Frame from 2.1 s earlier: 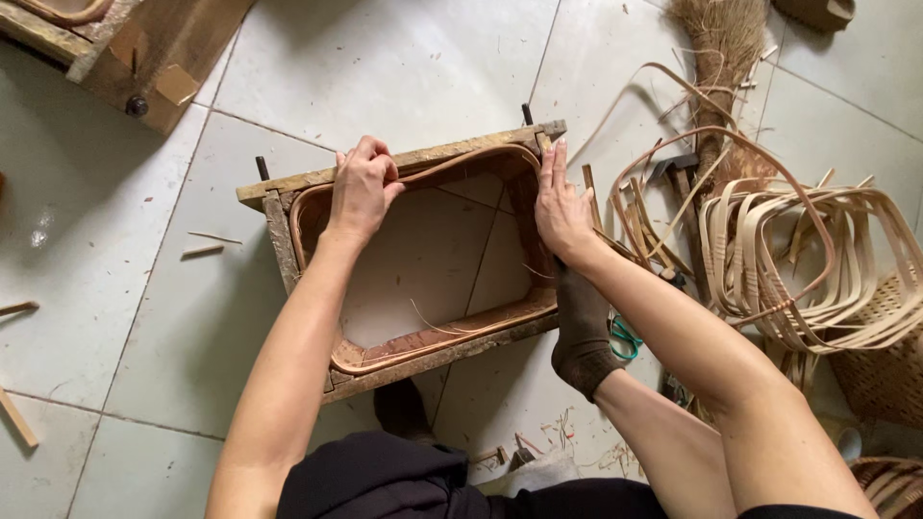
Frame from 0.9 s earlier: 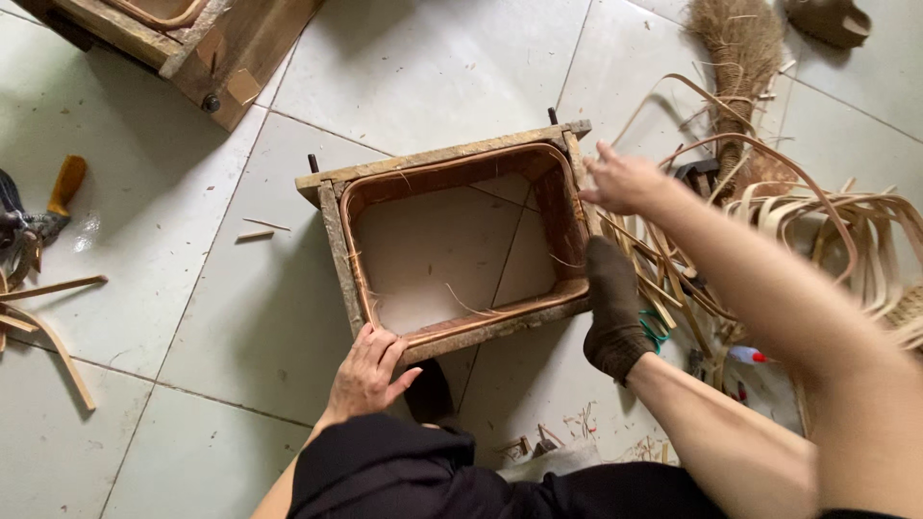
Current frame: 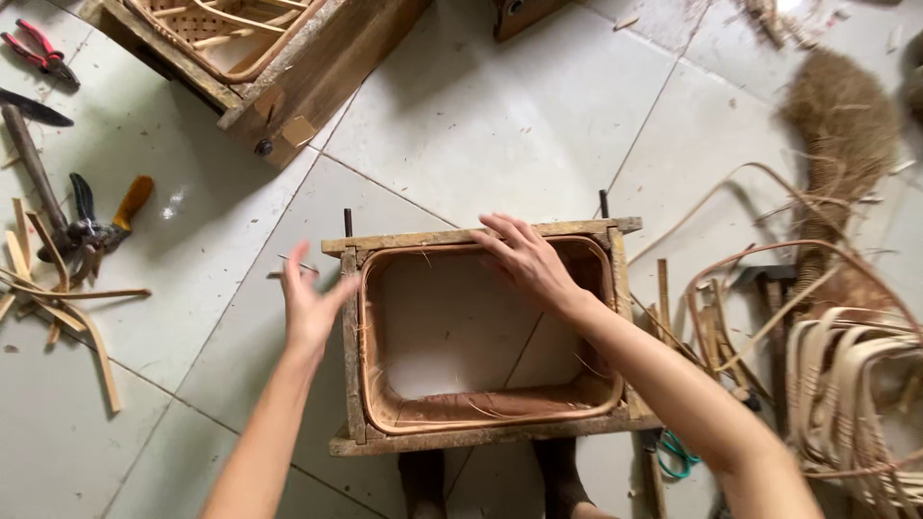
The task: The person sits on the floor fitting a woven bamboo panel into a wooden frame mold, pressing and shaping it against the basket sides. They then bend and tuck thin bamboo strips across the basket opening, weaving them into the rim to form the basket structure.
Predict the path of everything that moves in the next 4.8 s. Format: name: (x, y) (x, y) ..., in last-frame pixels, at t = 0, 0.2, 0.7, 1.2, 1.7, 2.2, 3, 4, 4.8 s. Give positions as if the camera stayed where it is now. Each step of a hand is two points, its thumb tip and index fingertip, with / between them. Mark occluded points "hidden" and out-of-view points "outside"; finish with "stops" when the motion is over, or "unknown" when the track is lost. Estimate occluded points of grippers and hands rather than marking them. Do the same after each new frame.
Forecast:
wooden frame mold: (487, 334) (480, 332) (482, 332) (487, 329) (484, 327) (481, 333) (488, 261) (478, 332) (478, 332)
rattan rim hoop: (489, 334) (483, 332) (482, 332) (486, 329) (484, 327) (482, 333) (485, 348) (453, 335) hidden
rattan rim hoop: (808, 353) (808, 353) (808, 353) (808, 353) (808, 353) (808, 353) (808, 353) (808, 353) (529, 296)
left hand: (359, 281)/(307, 246) (357, 386)/(341, 341) (351, 397)/(340, 352) (364, 390)/(341, 341) (368, 388)/(348, 294) (336, 346)/(316, 290) (305, 337)/(305, 321) (292, 331)/(293, 327) (420, 394)/(424, 371)
right hand: (488, 264)/(472, 236) (466, 253)/(452, 237) (342, 358)/(358, 341) (363, 343)/(367, 328) (475, 253)/(456, 239) (512, 259)/(511, 231) (664, 306)/(666, 294) (670, 356)/(682, 337) (532, 418)/(522, 405)

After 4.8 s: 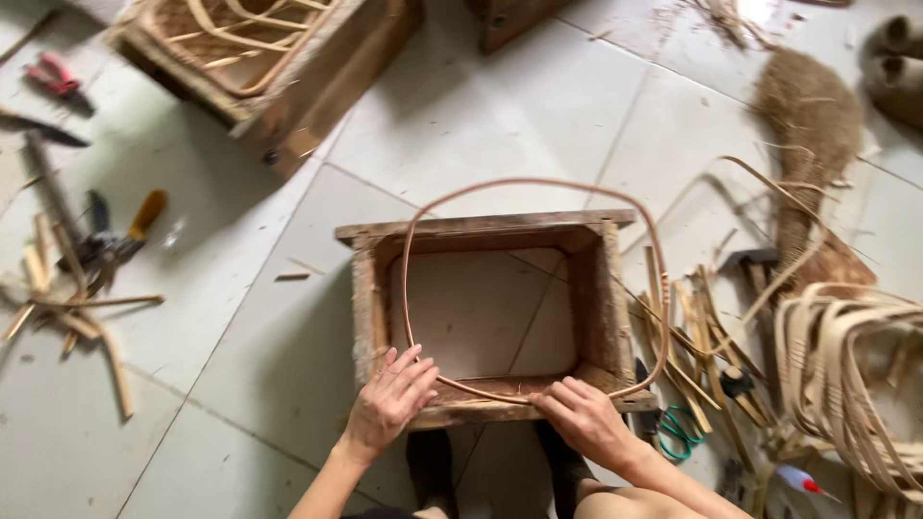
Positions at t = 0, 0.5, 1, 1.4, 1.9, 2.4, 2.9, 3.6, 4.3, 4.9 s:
wooden frame mold: (490, 314) (490, 314) (490, 314) (490, 314) (490, 314) (473, 323) (482, 316) stops
rattan rim hoop: (534, 291) (495, 295) (485, 300) (485, 309) (487, 309) (484, 314) (485, 311) (479, 311) (484, 319) (486, 318)
left hand: (432, 391)/(435, 368) (423, 427)/(401, 387) (409, 438)/(400, 403) (414, 438)/(398, 403) (413, 433)/(403, 395) (428, 426)/(410, 390) (420, 419)/(404, 388) (424, 429)/(405, 392) (382, 277)/(362, 276) (386, 264)/(354, 259)
right hand: (543, 412)/(533, 398) (523, 412)/(500, 397) (509, 409)/(494, 394) (606, 372)/(623, 324) (601, 396)/(603, 365) (626, 401)/(613, 374) (602, 380)/(621, 376) (505, 214)/(480, 193) (499, 240)/(472, 223) (498, 254)/(476, 239)

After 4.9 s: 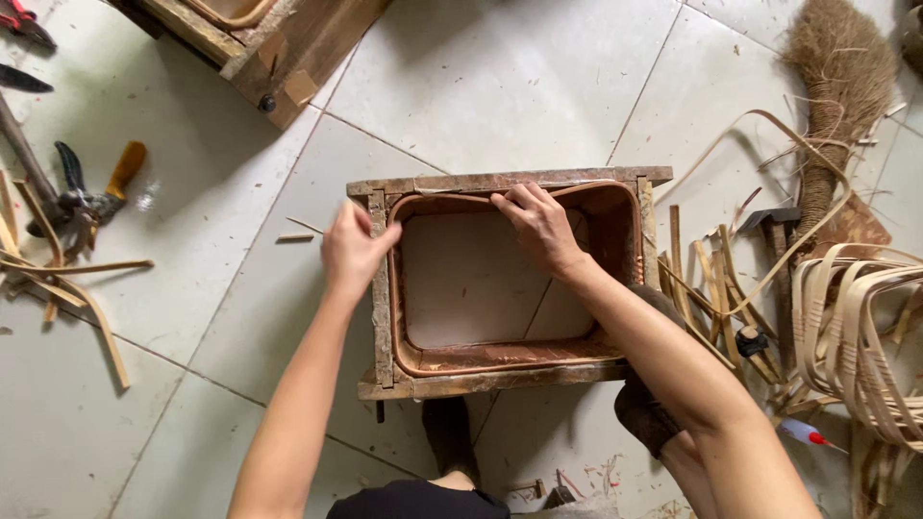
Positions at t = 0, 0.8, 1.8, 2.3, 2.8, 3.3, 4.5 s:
wooden frame mold: (512, 281) (512, 281) (512, 281) (510, 273) (501, 276) (513, 255) (481, 238)
left hand: (396, 222)/(363, 217) (506, 209)/(497, 191) (484, 244)/(485, 201) (431, 387)/(425, 353) (440, 391)/(416, 358) (447, 365)/(427, 330) unknown
right hand: (518, 212)/(494, 195) (590, 224)/(612, 168) (632, 230)/(639, 181) (708, 298)/(702, 255) (640, 367)/(618, 338) (500, 182)/(497, 143) outside

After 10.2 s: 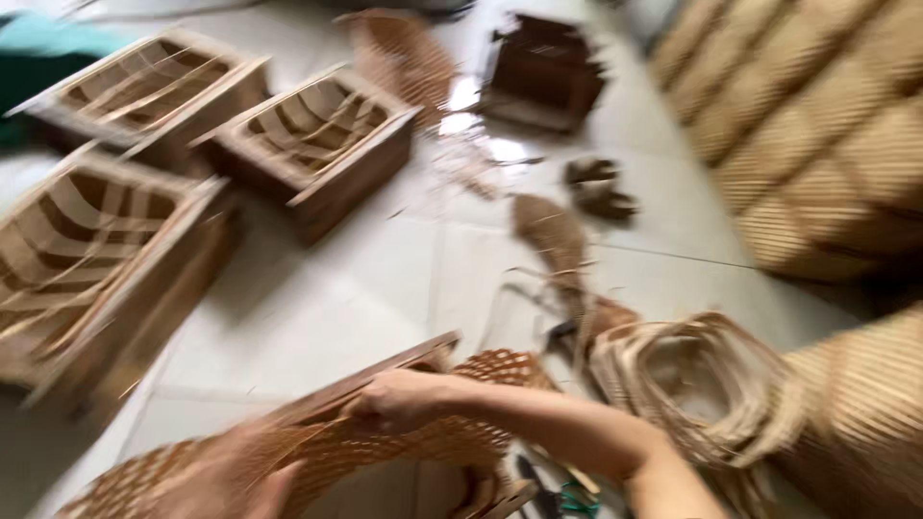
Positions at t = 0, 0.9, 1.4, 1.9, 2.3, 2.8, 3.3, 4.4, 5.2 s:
woven bamboo panel loop: (339, 440) outside (364, 474) stops
left hand: (285, 441)/(285, 402) outside outside/(204, 512) (262, 511)/(234, 496) (252, 513)/(233, 500) outside/(287, 478) (329, 485)/(331, 473) (381, 498)/(364, 458) (239, 464)/(217, 425)
right hand: (360, 424)/(356, 423) (359, 482)/(323, 485) (386, 458)/(365, 447) (361, 471)/(363, 474) (366, 472)/(367, 474) (349, 476)/(351, 476) (376, 459)/(360, 431) (461, 444)/(452, 417) (343, 419)/(340, 413)

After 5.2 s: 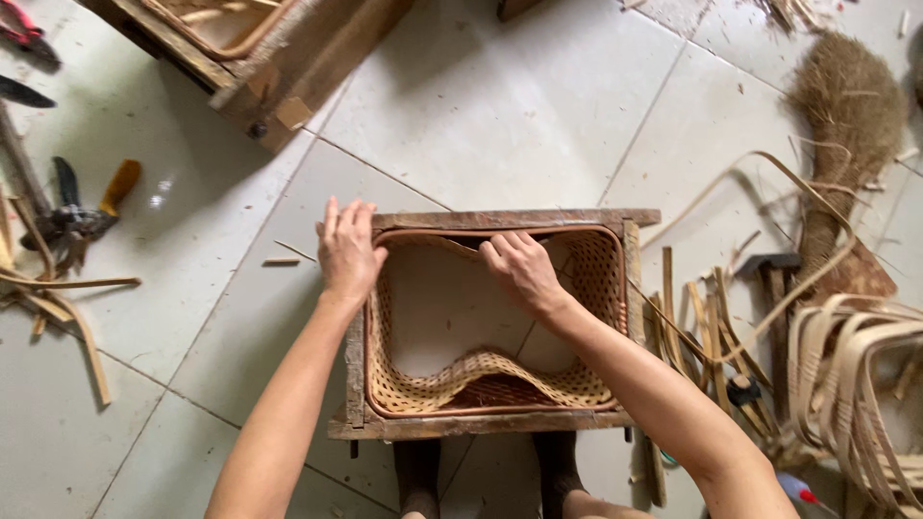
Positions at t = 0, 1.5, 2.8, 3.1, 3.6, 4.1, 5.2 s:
woven bamboo panel loop: (493, 320) (490, 331) (493, 335) (492, 334) (491, 337) stops
left hand: (383, 253)/(370, 208) (517, 445)/(512, 399) (497, 250)/(497, 215) (497, 250)/(492, 219) (490, 232)/(489, 221) (480, 221)/(493, 214) (501, 253)/(518, 229)
right hand: (490, 257)/(488, 248) (477, 404)/(457, 383) (527, 250)/(519, 236) (524, 247)/(520, 236) (524, 252)/(517, 235) (515, 239)/(517, 233) (543, 276)/(531, 254)

